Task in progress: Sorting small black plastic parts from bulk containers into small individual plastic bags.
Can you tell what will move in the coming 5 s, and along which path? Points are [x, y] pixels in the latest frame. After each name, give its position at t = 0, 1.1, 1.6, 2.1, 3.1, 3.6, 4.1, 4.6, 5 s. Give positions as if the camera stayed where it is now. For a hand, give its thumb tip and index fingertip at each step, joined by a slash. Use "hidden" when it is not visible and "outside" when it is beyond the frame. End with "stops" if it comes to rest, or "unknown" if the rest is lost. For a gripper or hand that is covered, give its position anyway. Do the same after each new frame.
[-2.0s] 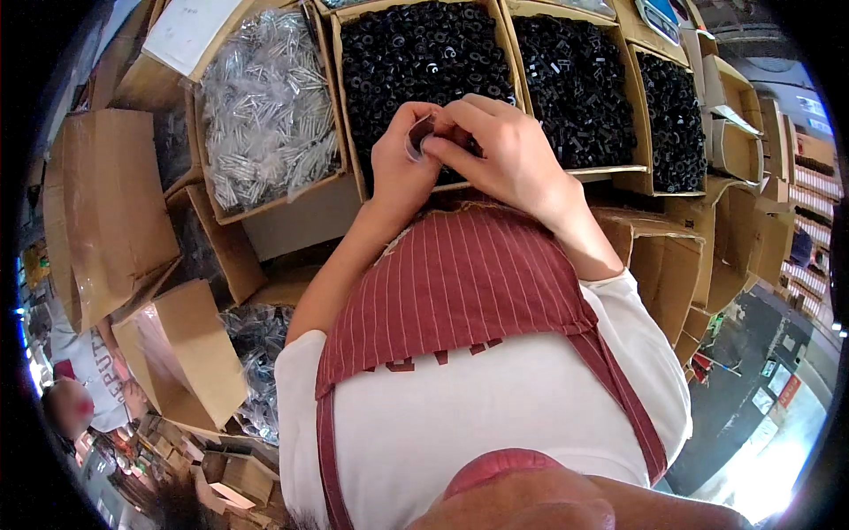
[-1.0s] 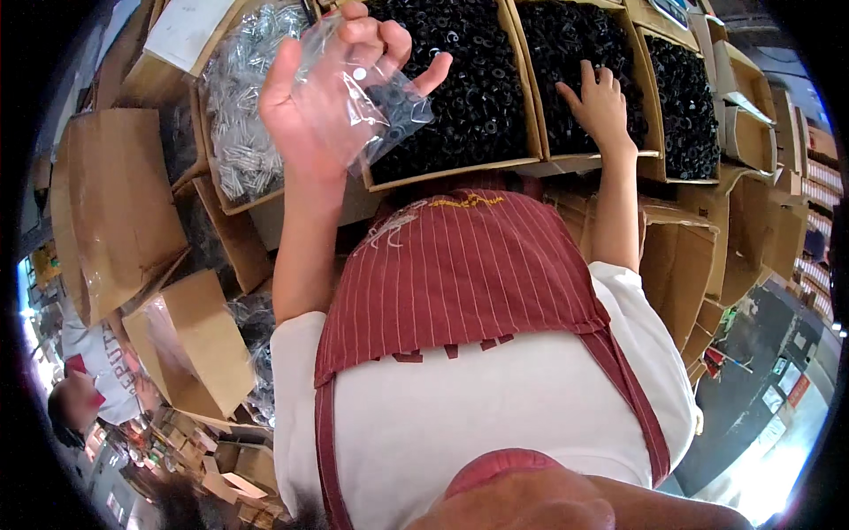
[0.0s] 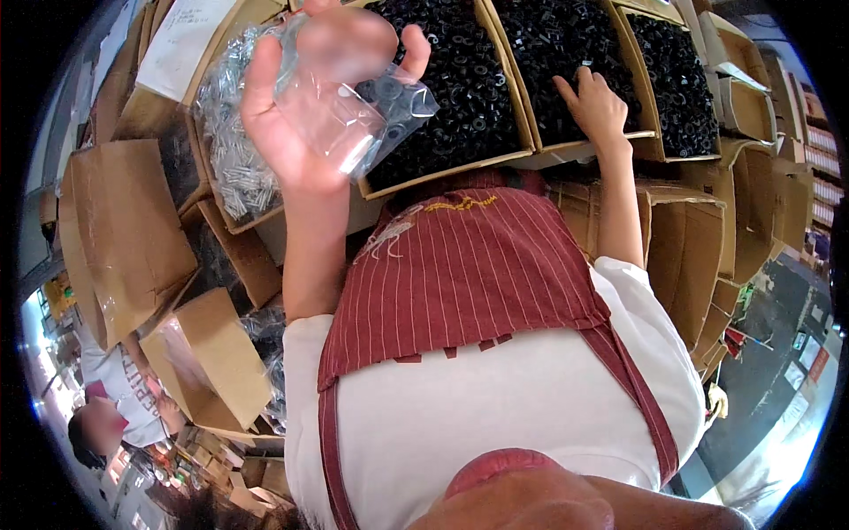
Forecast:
small clear zip bag: [361, 106] [371, 124] [376, 130] [378, 136] [389, 147] [431, 124] [453, 121] stops
handful of black plastic parts: hidden [580, 45] [582, 51] [583, 51] [553, 57] [533, 62] [495, 98] [499, 108] [463, 91]
left hand: [256, 46]/[308, 4] [324, 68]/[357, 42] [338, 73]/[366, 53] [349, 82]/[371, 61] [371, 97]/[386, 85] [470, 142]/[474, 108] [489, 144]/[491, 111] [488, 145]/[488, 117] [483, 147]/[481, 123]
right hand: [558, 80]/[580, 81] [599, 50]/[567, 12] [599, 45]/[567, 17] [599, 40]/[566, 15] [559, 56]/[565, 58] [555, 57]/[542, 54] [468, 56]/[445, 94] [438, 86]/[423, 86] [482, 112]/[430, 93]

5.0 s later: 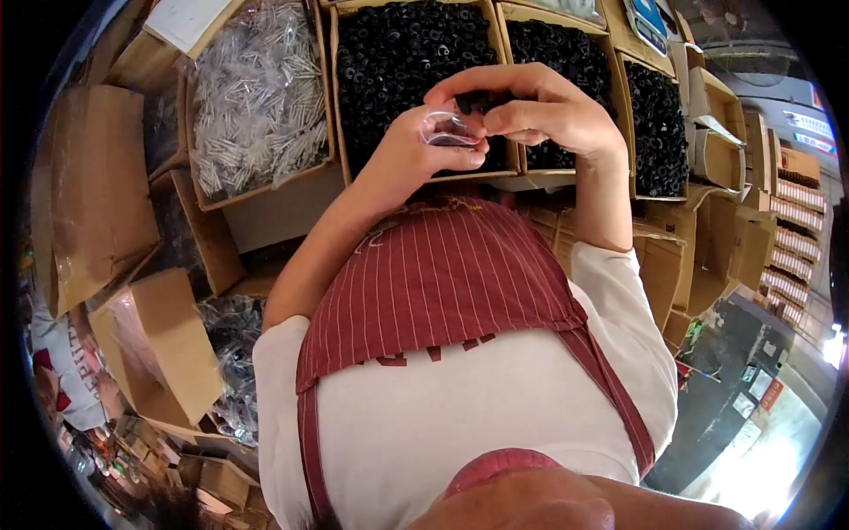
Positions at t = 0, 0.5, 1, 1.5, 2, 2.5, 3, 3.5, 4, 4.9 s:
small clear zip bag: [450, 129] [449, 133] [449, 129] [446, 130] [454, 132] [446, 129] [405, 123] [411, 122] [402, 115] [415, 128]
handful of black plastic parts: hidden hidden hidden hidden hidden hidden hidden hidden [661, 127] [649, 91]
left hand: [480, 159]/[480, 137] [488, 164]/[491, 134] [482, 158]/[488, 134] [480, 151]/[480, 112] [490, 154]/[487, 124] [482, 151]/[480, 117] [437, 120]/[437, 69] [439, 122]/[436, 83] [431, 112]/[422, 74] [439, 119]/[433, 85]
right hand: [492, 125]/[444, 98] [489, 118]/[435, 82] [494, 84]/[416, 63] [509, 140]/[404, 95] [466, 83]/[413, 12] [472, 74]/outside [658, 76]/[666, 73] [635, 95]/[649, 104] [677, 124]/[667, 113] [654, 106]/[650, 63]

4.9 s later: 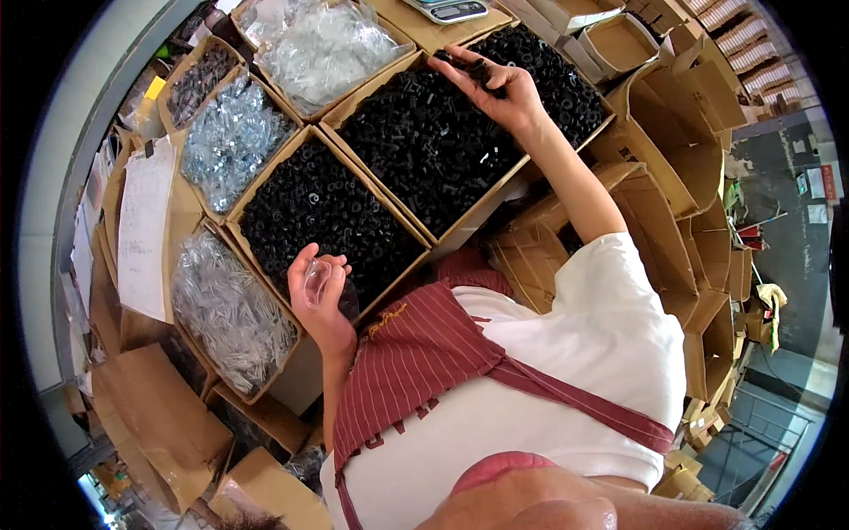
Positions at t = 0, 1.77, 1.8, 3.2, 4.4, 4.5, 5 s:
small clear zip bag: [326, 285] [331, 278] [332, 280] [336, 280] [316, 293] [317, 292] [331, 306]
handful of black plastic parts: [478, 73] hidden hidden [274, 293] hidden hidden hidden
left hand: [335, 267]/[316, 244] [354, 274]/[330, 252] [354, 274]/[330, 252] [360, 277]/[333, 252] [291, 285]/[286, 268] [281, 289]/[279, 279] [295, 277]/[297, 276]
right hand: [493, 81]/[456, 48] [318, 283]/[270, 304] [313, 281]/[267, 301] [247, 277]/[246, 302] [319, 270]/[313, 248] [320, 272]/[312, 249] [313, 291]/[315, 275]

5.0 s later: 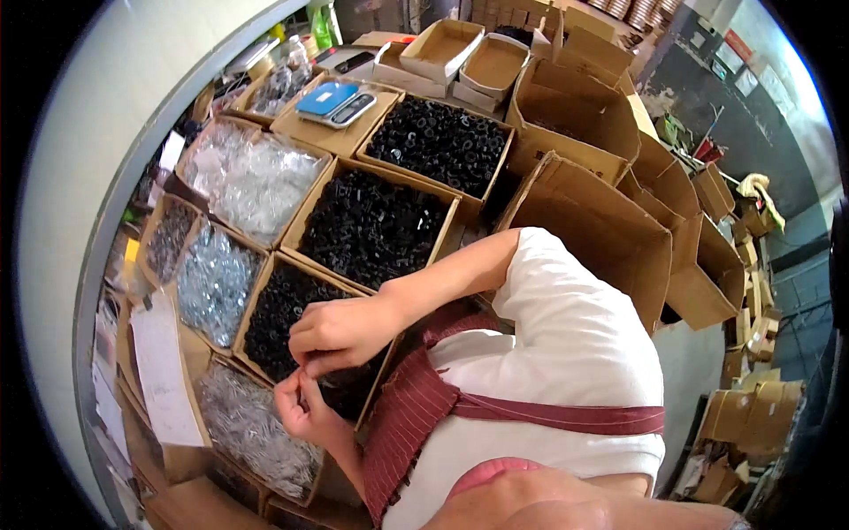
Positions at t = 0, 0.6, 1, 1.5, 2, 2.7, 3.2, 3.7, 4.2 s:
small clear zip bag: [338, 387] [337, 371] [361, 326] hidden hidden hidden hidden hidden hidden
small clear zip bag: hidden hidden hidden hidden hidden outside [286, 440] [365, 416] [352, 415]
left hand: [302, 373]/[303, 372] [293, 372]/[299, 372] [292, 357]/[299, 343] [241, 488]/[237, 477] outside outside [256, 464]/[263, 438] [329, 408]/[313, 405] [326, 418]/[326, 423]
right hand: [317, 376]/[315, 364] [332, 363]/[330, 350] [367, 305]/[357, 302] [483, 186]/[487, 191] [418, 225]/[408, 227] [355, 267]/[310, 261] [309, 432]/[283, 414] [336, 396]/[319, 401] [362, 401]/[332, 401]

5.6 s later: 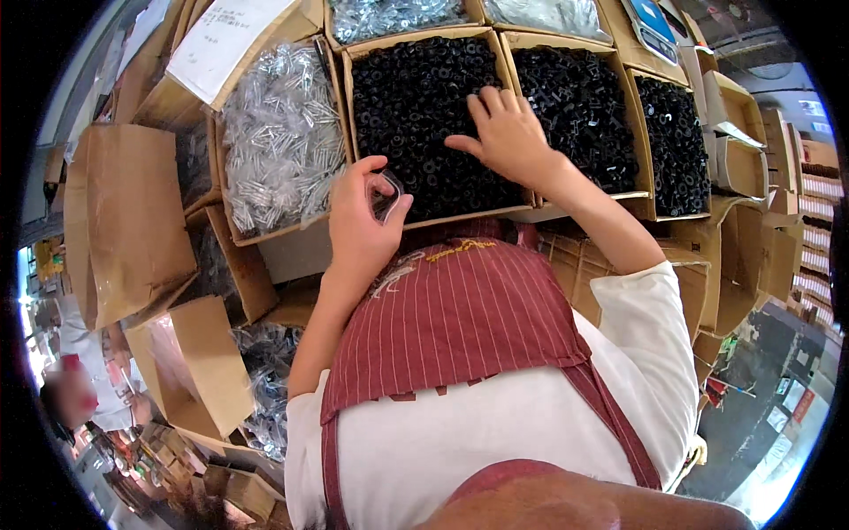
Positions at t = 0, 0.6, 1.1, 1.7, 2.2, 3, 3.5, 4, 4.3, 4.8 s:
small clear zip bag: [385, 196] [401, 213] [387, 206] [385, 205] [385, 204] [386, 205] [388, 204] [393, 202] stops
handful of black plastic rings: hidden [482, 101] [471, 118] [465, 114] [464, 104] [495, 124] [487, 124] [478, 124] [457, 147] [456, 142]
left hand: [403, 197]/[386, 162] [431, 212]/[409, 168] [416, 201]/[396, 165] [413, 199]/[391, 163] [412, 199]/[392, 166] [411, 197]/[400, 168] [411, 196]/[399, 169] [415, 195]/[404, 166] [413, 194]/[400, 167] [427, 201]/[403, 165]
right hand: [450, 138]/[475, 98] [469, 65]/[453, 84] [479, 86]/[445, 94] [485, 107]/[437, 87] [483, 128]/[435, 76] [476, 101]/[448, 83] [504, 96]/[481, 49] [482, 86]/[441, 95] [471, 93]/[412, 113] [497, 155]/[411, 100]

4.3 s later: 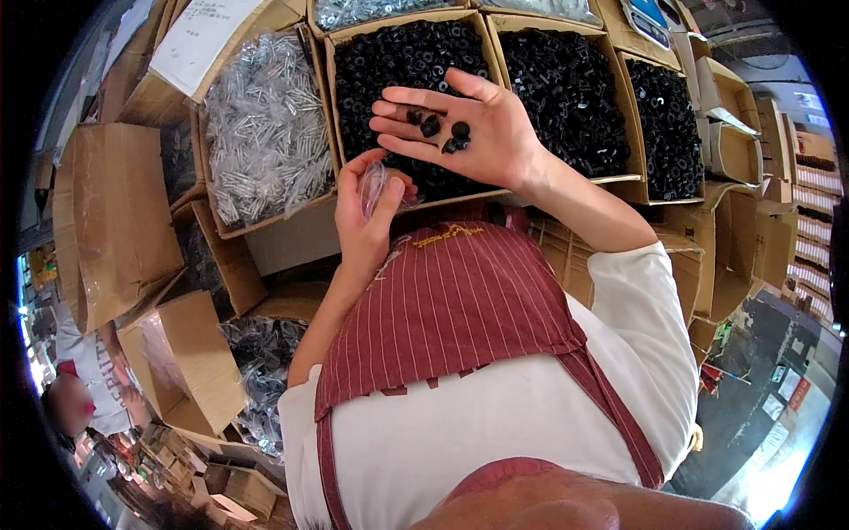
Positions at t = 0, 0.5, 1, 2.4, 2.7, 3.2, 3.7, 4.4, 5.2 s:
small clear zip bag: [377, 188] [381, 188] [413, 190] [378, 183] [378, 183] [410, 165] [421, 176] [453, 160] [426, 151]
handful of black plastic rings: [440, 130] [439, 124] [435, 116] [452, 100] [452, 104] [475, 116] [474, 125] [472, 141] hidden
left hand: [397, 179]/[383, 153] [412, 185]/[387, 150] [438, 191]/[417, 153] [400, 174]/[391, 155] [402, 174]/[391, 155] [435, 176]/[425, 137] [445, 182]/[433, 151] [485, 179]/[473, 145] [452, 153]/[450, 131]
right hand: [454, 74]/[394, 96] [480, 135]/[392, 82] [460, 135]/[402, 88] [467, 89]/[409, 70] [474, 99]/[406, 67] [449, 81]/[437, 113] [421, 183]/[415, 160] [470, 96]/[396, 136] [521, 100]/[535, 79]

